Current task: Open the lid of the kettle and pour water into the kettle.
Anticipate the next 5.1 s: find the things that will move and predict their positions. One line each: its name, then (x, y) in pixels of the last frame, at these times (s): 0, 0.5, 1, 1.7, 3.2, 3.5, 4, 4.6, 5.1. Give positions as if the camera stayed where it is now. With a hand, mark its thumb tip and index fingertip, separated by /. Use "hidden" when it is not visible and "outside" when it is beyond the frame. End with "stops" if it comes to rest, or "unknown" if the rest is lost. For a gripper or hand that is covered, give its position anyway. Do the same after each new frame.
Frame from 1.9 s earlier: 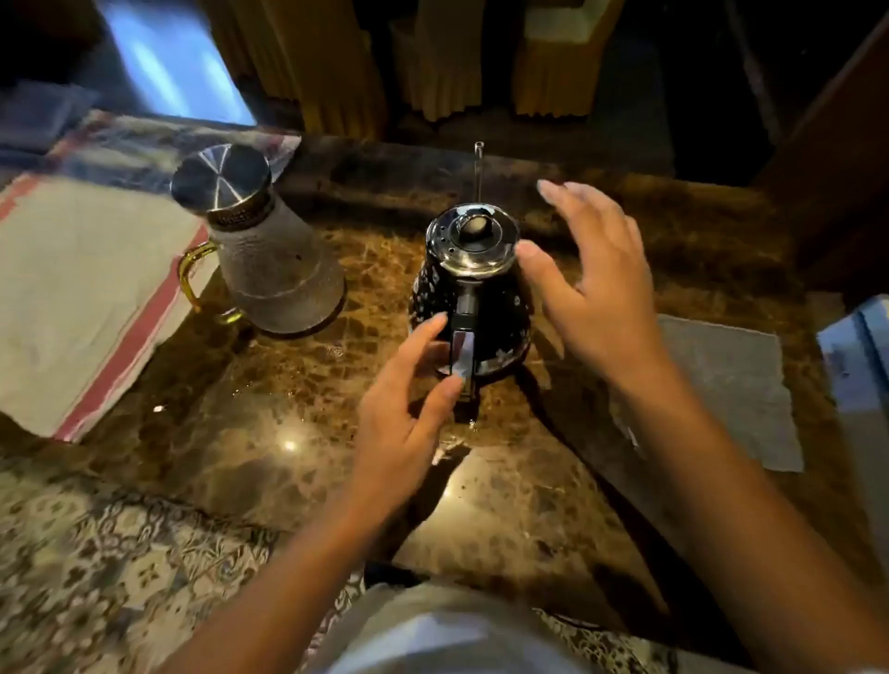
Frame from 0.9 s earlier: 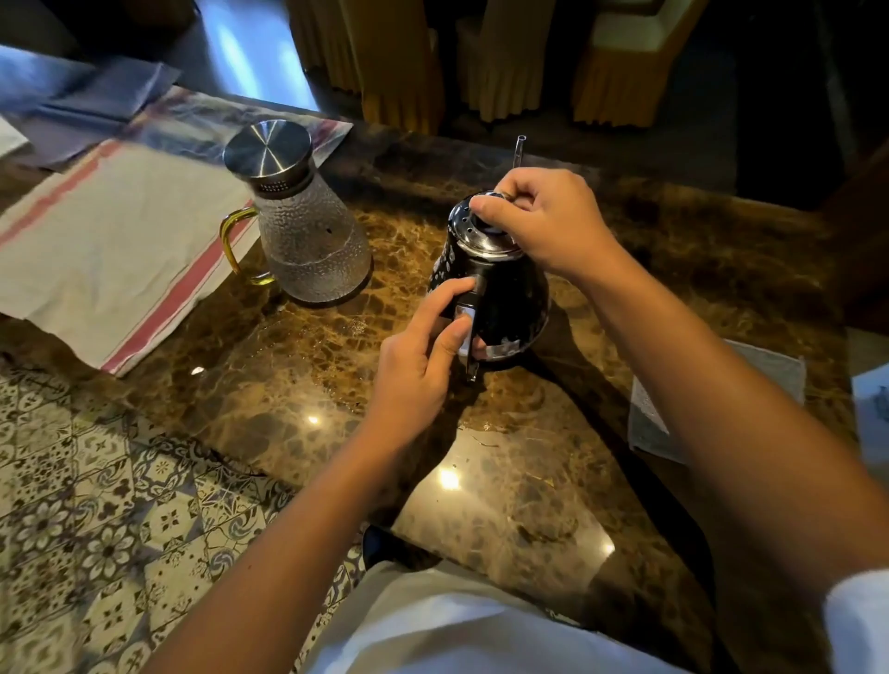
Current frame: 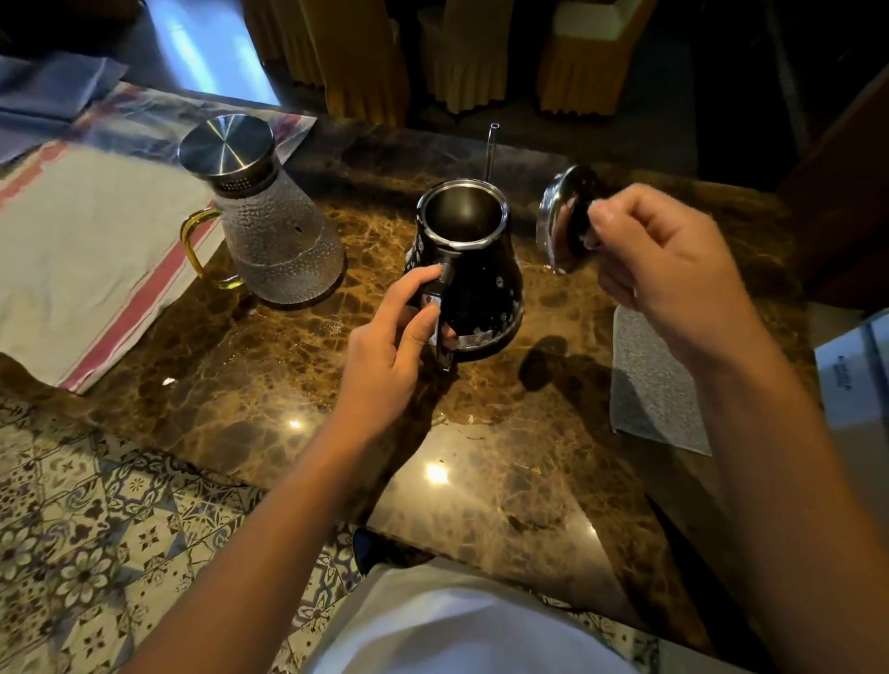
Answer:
chrome kettle lid with black knob: (567, 220) (541, 411) (526, 451) (522, 457) stops
round flat steel pitcher lid: (228, 150) (228, 150) (228, 150) (228, 150) (234, 152) (237, 150) (263, 83) (235, 119) (278, 312)
left hand: (425, 306)/(428, 265) (425, 309)/(428, 264) (425, 306)/(428, 265) (432, 312)/(435, 266) (195, 228)/(206, 207) (195, 225)/(203, 207) (206, 226)/(213, 204) stops
right hand: (596, 210)/(588, 247) (552, 399)/(551, 425) (523, 437)/(541, 471) (518, 399)/(537, 415) (175, 169)/(198, 108) (178, 161)/(206, 111) (224, 76)/(231, 53) (157, 94)/(200, 49) (221, 328)/(255, 257)

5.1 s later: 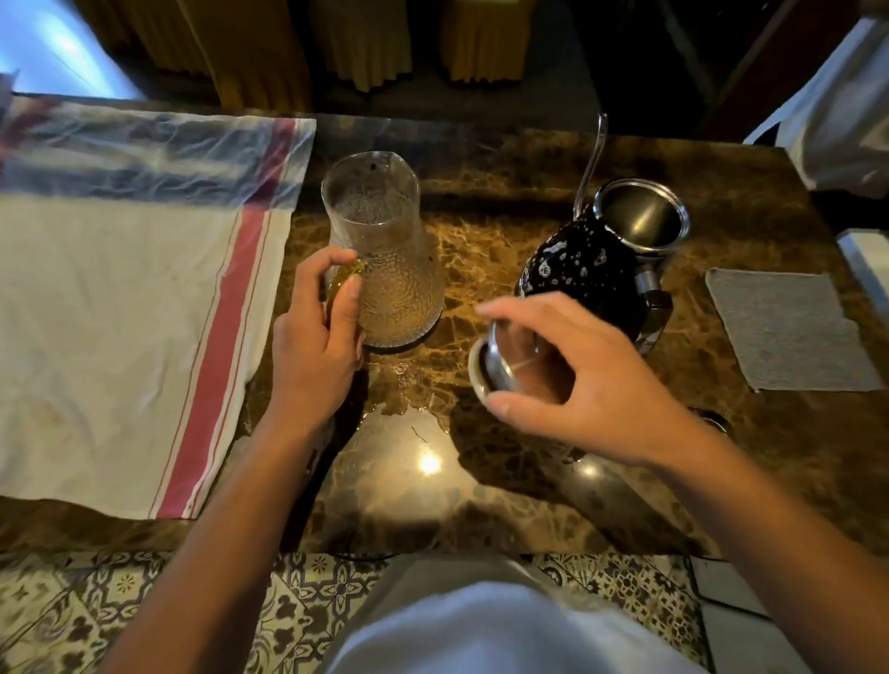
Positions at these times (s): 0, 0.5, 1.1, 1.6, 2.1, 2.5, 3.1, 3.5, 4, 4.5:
black gooseneck kettle: (600, 271) (600, 271) (600, 271) (597, 272) (563, 285) (559, 287) (560, 284) (565, 286) stops
textured glass pitcher with yellow handle: (388, 260) (389, 260) (389, 259) (384, 262) (385, 261) (402, 273) (473, 255) (499, 251) (511, 249) (510, 238)
round flat steel pitcher lid: (517, 364) (499, 439) stops
left hand: (345, 281)/(345, 255) (346, 282)/(344, 255) (347, 285)/(345, 256) (318, 277)/(332, 291) (320, 256)/(337, 303) (338, 223)/(330, 283) (464, 180)/(381, 250) (486, 201)/(433, 242) (536, 184)/(461, 216) (569, 181)/(474, 178)
right hand: (493, 401)/(481, 310) (466, 486)/(466, 390) (653, 300)/(694, 247) (646, 297)/(624, 319) (628, 294)/(605, 338) (620, 304)/(609, 350) (624, 302)/(607, 352) (620, 305)/(613, 344) (629, 300)/(606, 352) (628, 306)/(607, 352)

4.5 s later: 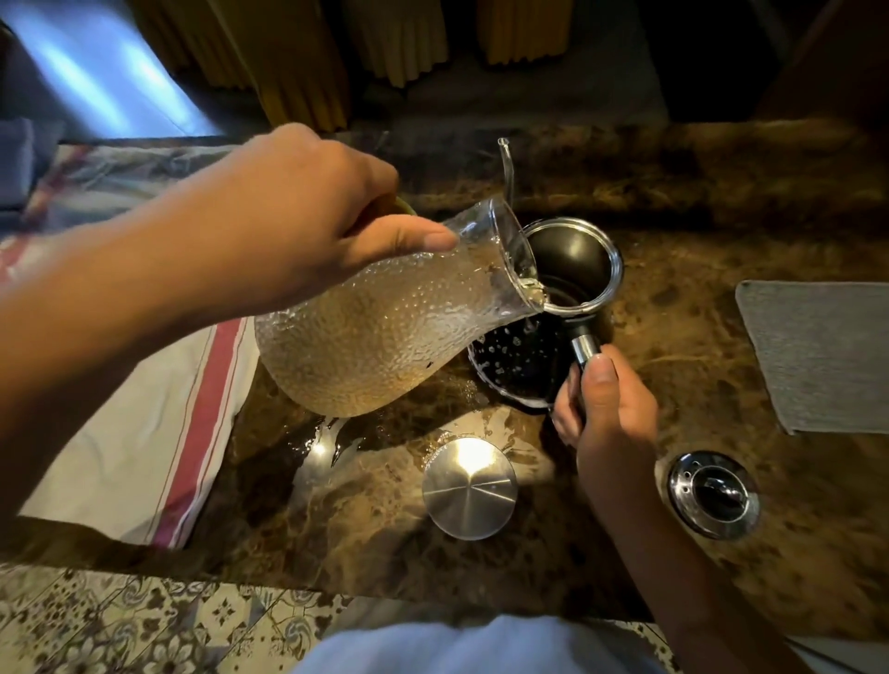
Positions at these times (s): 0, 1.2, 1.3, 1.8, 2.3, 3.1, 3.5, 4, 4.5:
textured glass pitcher with yellow handle: (389, 317) (380, 323) (382, 322) (382, 320) (380, 316) (382, 315) (382, 315) (383, 313) (390, 352)
left hand: (458, 248)/(361, 246) (484, 247)/(375, 225) (487, 247)/(376, 224) (496, 232)/(369, 217) (501, 232)/(376, 216) (514, 231)/(380, 209) (519, 231)/(387, 207) (515, 230)/(384, 207) (485, 263)/(381, 263)
right hand: (589, 356)/(572, 404) (599, 350)/(570, 399) stops

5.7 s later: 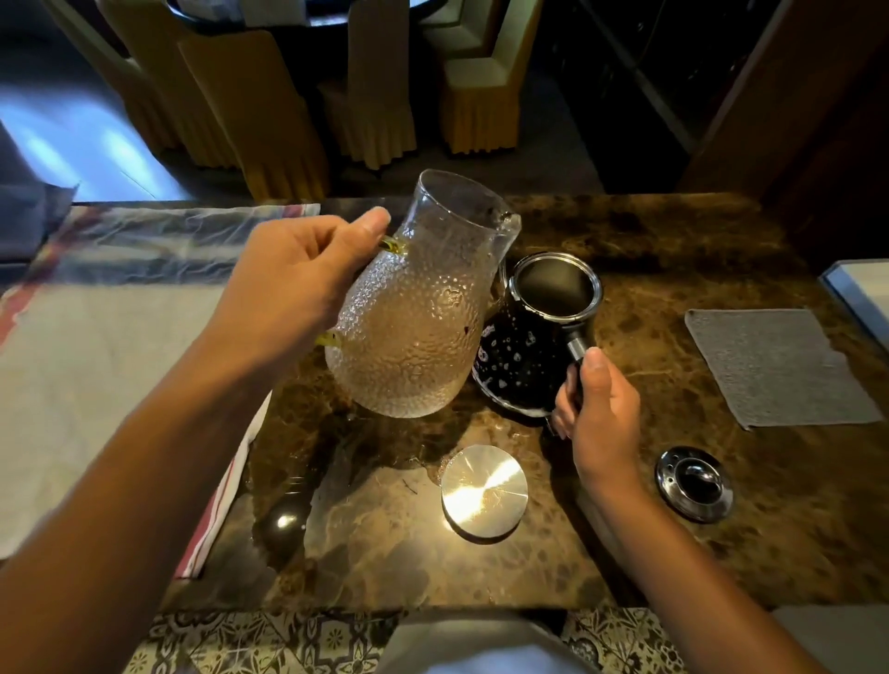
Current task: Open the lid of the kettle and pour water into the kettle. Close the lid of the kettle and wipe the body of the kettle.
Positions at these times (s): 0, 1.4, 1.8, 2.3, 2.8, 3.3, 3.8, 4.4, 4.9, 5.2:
textured glass pitcher with yellow handle: (420, 306) (348, 335) (346, 344) (346, 346) (347, 346) (338, 354) (331, 360) (347, 377) (353, 360) (353, 360)
round flat steel pitcher lid: (485, 492) (485, 492) (485, 492) (466, 493) (383, 312) (299, 271) (305, 294) (306, 290) (316, 287) (316, 287)
left hand: (386, 206)/(370, 291) (279, 311)/(310, 363) (290, 346)/(309, 394) (304, 365)/(316, 409) (299, 361)/(328, 398) (310, 366)/(324, 409) (305, 366)/(324, 406) (304, 363)/(327, 395) (369, 388)/(331, 374) (552, 390)/(521, 350)
right hand: (588, 348)/(568, 394) (589, 353)/(562, 400) (588, 375)/(580, 383) (416, 535)/(432, 458) (336, 315)/(334, 262) (255, 305)/(255, 260) (256, 296)/(262, 267) (288, 315)/(283, 273) (650, 352)/(635, 323) (692, 449)/(696, 431)

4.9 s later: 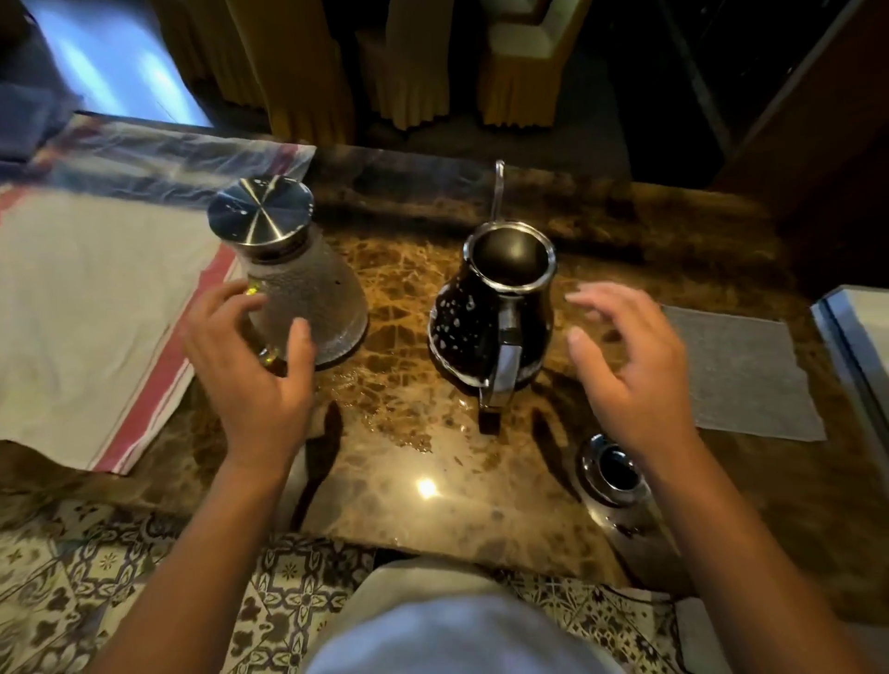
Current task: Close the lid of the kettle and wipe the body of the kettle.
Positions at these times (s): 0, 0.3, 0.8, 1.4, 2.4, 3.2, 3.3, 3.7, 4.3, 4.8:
black gooseneck kettle: (493, 314) (493, 314) (509, 307) (503, 308) (502, 318) (476, 307) (477, 307) (484, 307) (502, 335) (499, 337)
chrome kettle lid with black knob: (615, 470) (615, 470) (615, 467) (627, 362) (506, 262) (500, 259) (501, 261) (506, 268) stops
small grey cloth: (743, 372) (743, 372) (743, 372) (743, 372) (743, 372) (743, 372) (743, 372) (743, 372) (733, 374) (700, 369)
left hand: (297, 321)/(263, 302) (472, 350)/(451, 308) (540, 342)/(544, 322) (508, 325)/(524, 333) (495, 333)/(513, 318) (498, 341)/(510, 333) (500, 343)/(511, 336) (507, 347)/(519, 335) (555, 249)/(540, 215) (563, 291)/(548, 255)
right hand: (578, 328)/(571, 298) (619, 437)/(630, 421) (613, 445)/(619, 476) (627, 333)/(638, 375) (471, 242)/(505, 260) (470, 233)/(509, 254) (470, 232)/(509, 247) (494, 258)/(519, 204) (671, 345)/(724, 330) (672, 345)/(655, 350)

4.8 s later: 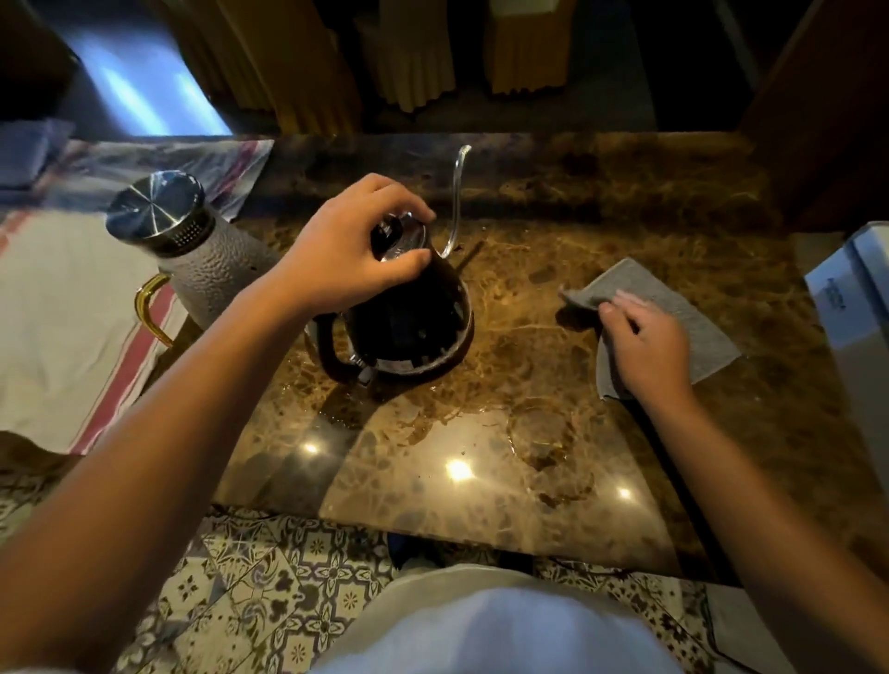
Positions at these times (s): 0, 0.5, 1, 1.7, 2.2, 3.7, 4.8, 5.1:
black gooseneck kettle: (408, 308) (392, 310) (387, 311) (385, 307) (389, 303) (366, 300) (381, 292) (378, 291)
small grey cloth: (653, 328) (512, 246) (438, 245) (445, 301) (431, 247) (428, 256) (420, 302) (412, 298)
left hand: (432, 255)/(430, 219) (413, 257)/(408, 222) (412, 252)/(405, 216) (386, 216)/(391, 208) (380, 215)/(385, 208) (373, 193)/(368, 192) (371, 198)/(370, 198) (373, 199)/(371, 201)
right hand: (607, 304)/(596, 311) (546, 220)/(536, 214) (467, 234)/(436, 235) (421, 307)/(444, 272) (429, 248)/(411, 266) (389, 248)/(406, 216) (384, 303)/(431, 250) (381, 306)/(430, 247)

